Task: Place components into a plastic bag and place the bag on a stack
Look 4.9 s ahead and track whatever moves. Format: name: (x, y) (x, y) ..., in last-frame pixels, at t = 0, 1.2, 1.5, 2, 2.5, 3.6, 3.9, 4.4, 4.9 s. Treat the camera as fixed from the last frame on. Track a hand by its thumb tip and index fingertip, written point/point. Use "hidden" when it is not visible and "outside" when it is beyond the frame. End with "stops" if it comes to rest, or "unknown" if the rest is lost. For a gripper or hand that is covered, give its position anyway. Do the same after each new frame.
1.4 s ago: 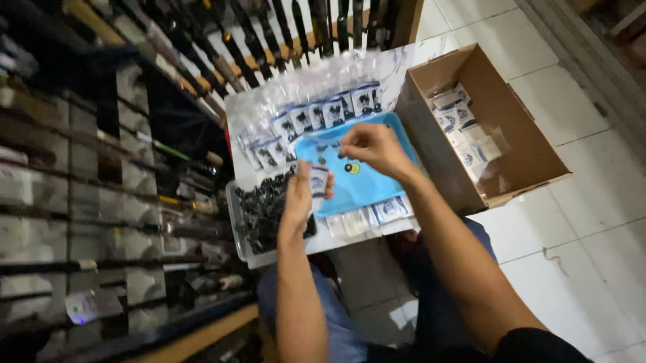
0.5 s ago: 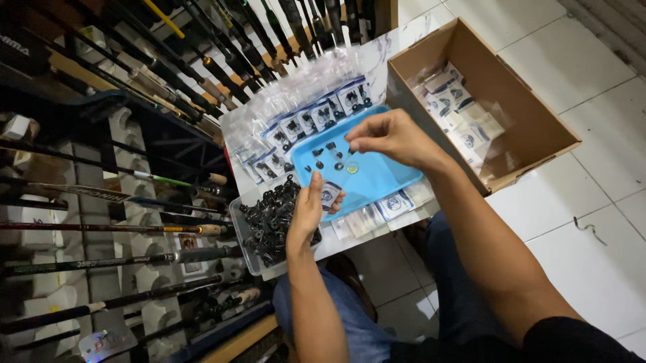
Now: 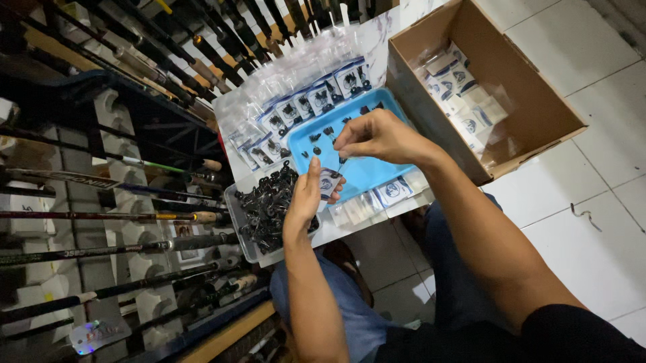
small plastic bag with blue-white label: (328, 184) (274, 179) (279, 176) (287, 175) (324, 185) (325, 187) (323, 185) (317, 181) (312, 181)
black clip component with ring: (316, 144) (317, 153) (326, 160) (328, 161) (342, 121) (325, 167) (320, 171) hidden hidden
left hand: (315, 158)/(343, 181) (247, 166)/(284, 163) (253, 163)/(291, 161) (257, 161)/(298, 161) (307, 159)/(337, 180) (310, 157)/(342, 180) (307, 157)/(340, 178) (291, 156)/(331, 170) (290, 155)/(330, 170)
right hand: (340, 155)/(333, 149) (325, 162)/(326, 170) (330, 156)/(333, 158) (329, 171)/(333, 163) (343, 124)/(335, 102) (326, 166)/(324, 156) (321, 164)/(321, 160) (313, 164)/(310, 152) (304, 170)/(304, 166)

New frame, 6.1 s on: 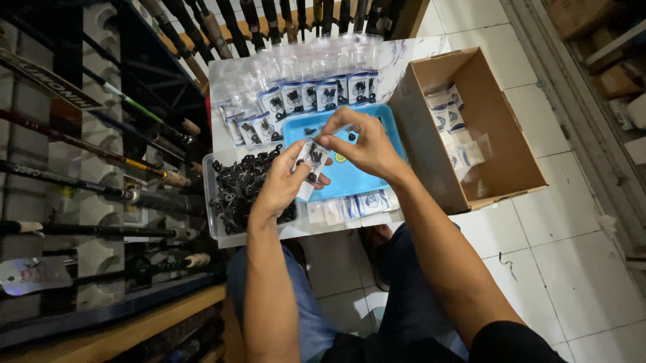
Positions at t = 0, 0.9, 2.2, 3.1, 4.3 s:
small plastic bag with blue-white label: (312, 161) (316, 156) (356, 79) (357, 91) (357, 91)
small plastic bag with blue-white label: (372, 203) (372, 203) (372, 203) hidden (354, 212)
left hand: (310, 164)/(319, 140) (318, 156)/(320, 138) (264, 284)/(294, 274) (383, 206)/(402, 202) (308, 152)/(312, 144)
right hand: (316, 141)/(321, 133) (319, 136)/(324, 129) (370, 73)/(368, 72) (351, 219)/(348, 217) (348, 202)/(345, 199)

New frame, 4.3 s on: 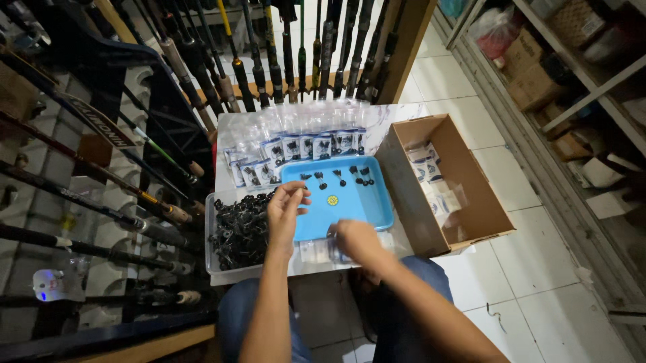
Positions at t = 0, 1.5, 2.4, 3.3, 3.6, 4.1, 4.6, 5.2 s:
small plastic bag with blue-white label: (341, 249) (325, 202) (323, 205) (268, 192) (274, 196) (278, 198) (287, 196) (313, 203)
black clip component with ring: (305, 178) (305, 178) (305, 178) (303, 181) (324, 203) (326, 207) (329, 201) (328, 199)
black clip component with ring: (321, 180) (321, 180) (321, 180) (317, 177) (320, 185) (326, 199) (334, 215) (334, 215)
left hand: (301, 190)/(305, 183) (302, 190)/(336, 208) (311, 193)/(331, 215) (244, 186)/(281, 182) (249, 186)/(285, 184) (257, 186)/(291, 184) (266, 186)/(300, 187) (289, 186)/(324, 200)
right hand: (336, 240)/(333, 237) (329, 189)/(329, 182) (327, 187)/(330, 184) (312, 198)/(301, 193) (331, 210)/(332, 209) (332, 211)/(337, 208) (334, 206)/(330, 188) (321, 196)/(320, 188)

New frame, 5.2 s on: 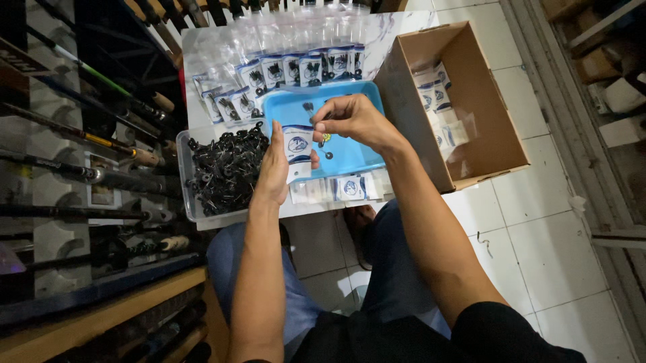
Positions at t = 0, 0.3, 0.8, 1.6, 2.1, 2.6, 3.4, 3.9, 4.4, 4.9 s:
small plastic bag with blue-white label: (298, 145) (298, 146) (308, 154) (309, 153) (307, 152) (306, 150) (295, 146) stops
black clip component with ring: (320, 135) (326, 119) (337, 114) (324, 141) hidden hidden hidden hidden hidden hidden
black clip component with ring: (329, 153) (329, 153) (329, 153) (329, 153) (329, 153) (329, 153) (321, 142) (314, 128) (318, 121) (323, 117)
left hand: (273, 121)/(316, 136) (275, 121)/(317, 138) (299, 129)/(324, 155) (306, 126)/(320, 160) (299, 126)/(321, 159) (295, 125)/(318, 154) (279, 123)/(310, 138) (275, 120)/(305, 131) (276, 121)/(311, 129) (276, 122)/(311, 127)
right hand: (311, 132)/(309, 122) (328, 119)/(324, 112) (347, 107)/(343, 95) (329, 132)/(319, 117) (348, 133)/(321, 125) (340, 136)/(315, 131) (321, 142)/(324, 133) (316, 117)/(310, 102) (317, 114)/(316, 107) (319, 113)/(320, 110)

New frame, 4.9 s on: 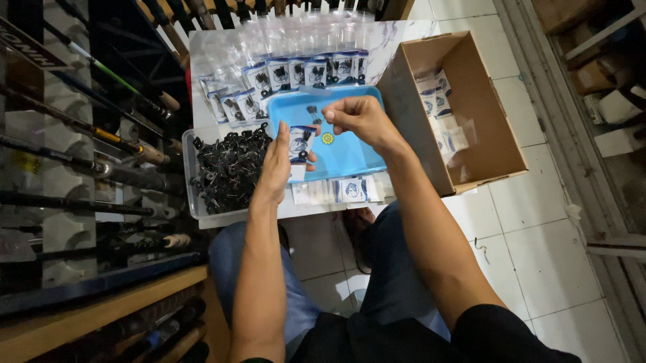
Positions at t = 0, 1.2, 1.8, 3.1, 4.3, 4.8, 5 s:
small plastic bag with blue-white label: (300, 145) (314, 160) (315, 161) (310, 130) (346, 69) stops
black clip component with ring: (327, 120) (329, 129) (320, 149) hidden hidden hidden hidden
left hand: (282, 123)/(316, 130) (307, 131)/(330, 162) (306, 130)/(329, 164) (294, 125)/(298, 122) (228, 128)/(226, 116) (241, 132)/(239, 118) (243, 132)/(242, 119)
right hand: (324, 116)/(325, 113) (341, 125)/(338, 110) (321, 143)/(315, 120) (313, 115)/(315, 112) (352, 161)/(355, 159) (352, 203)/(351, 203) (351, 202)/(350, 202)

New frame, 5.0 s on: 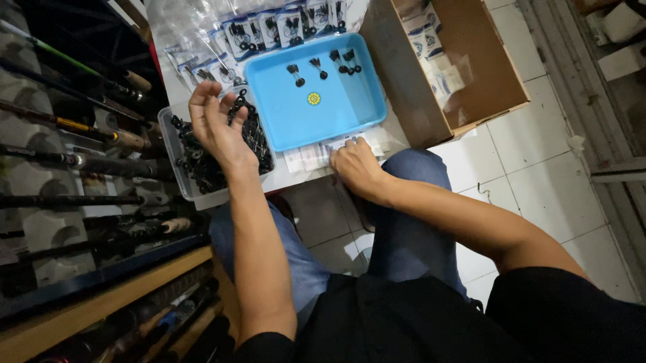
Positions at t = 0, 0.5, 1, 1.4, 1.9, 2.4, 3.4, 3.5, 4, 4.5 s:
small plastic bag with blue-white label: (345, 147) (298, 102) (300, 99) (298, 111) (304, 111) (304, 113) (256, 100) (258, 100) (265, 102) (272, 100)
black clip component with ring: (296, 76) (296, 76) (296, 76) (296, 76) (296, 76) (296, 76) (301, 91) (304, 97) (306, 84) (290, 104)
left hand: (213, 100)/(209, 86) (286, 94)/(304, 89) (305, 101)/(297, 99) (274, 90)/(320, 115) (289, 92)/(321, 119) (292, 94)/(318, 122) (228, 87)/(278, 94) (229, 88)/(278, 94) (240, 88)/(282, 95) (244, 84)/(288, 93)
right hand: (343, 162)/(343, 162) (314, 112)/(310, 114) (316, 74)/(310, 67) (305, 85)/(304, 73) (321, 76)/(321, 70) (316, 89)/(319, 90) (305, 98)/(304, 91) (310, 104)/(305, 86) (305, 82)/(299, 67) (290, 105)/(278, 76)

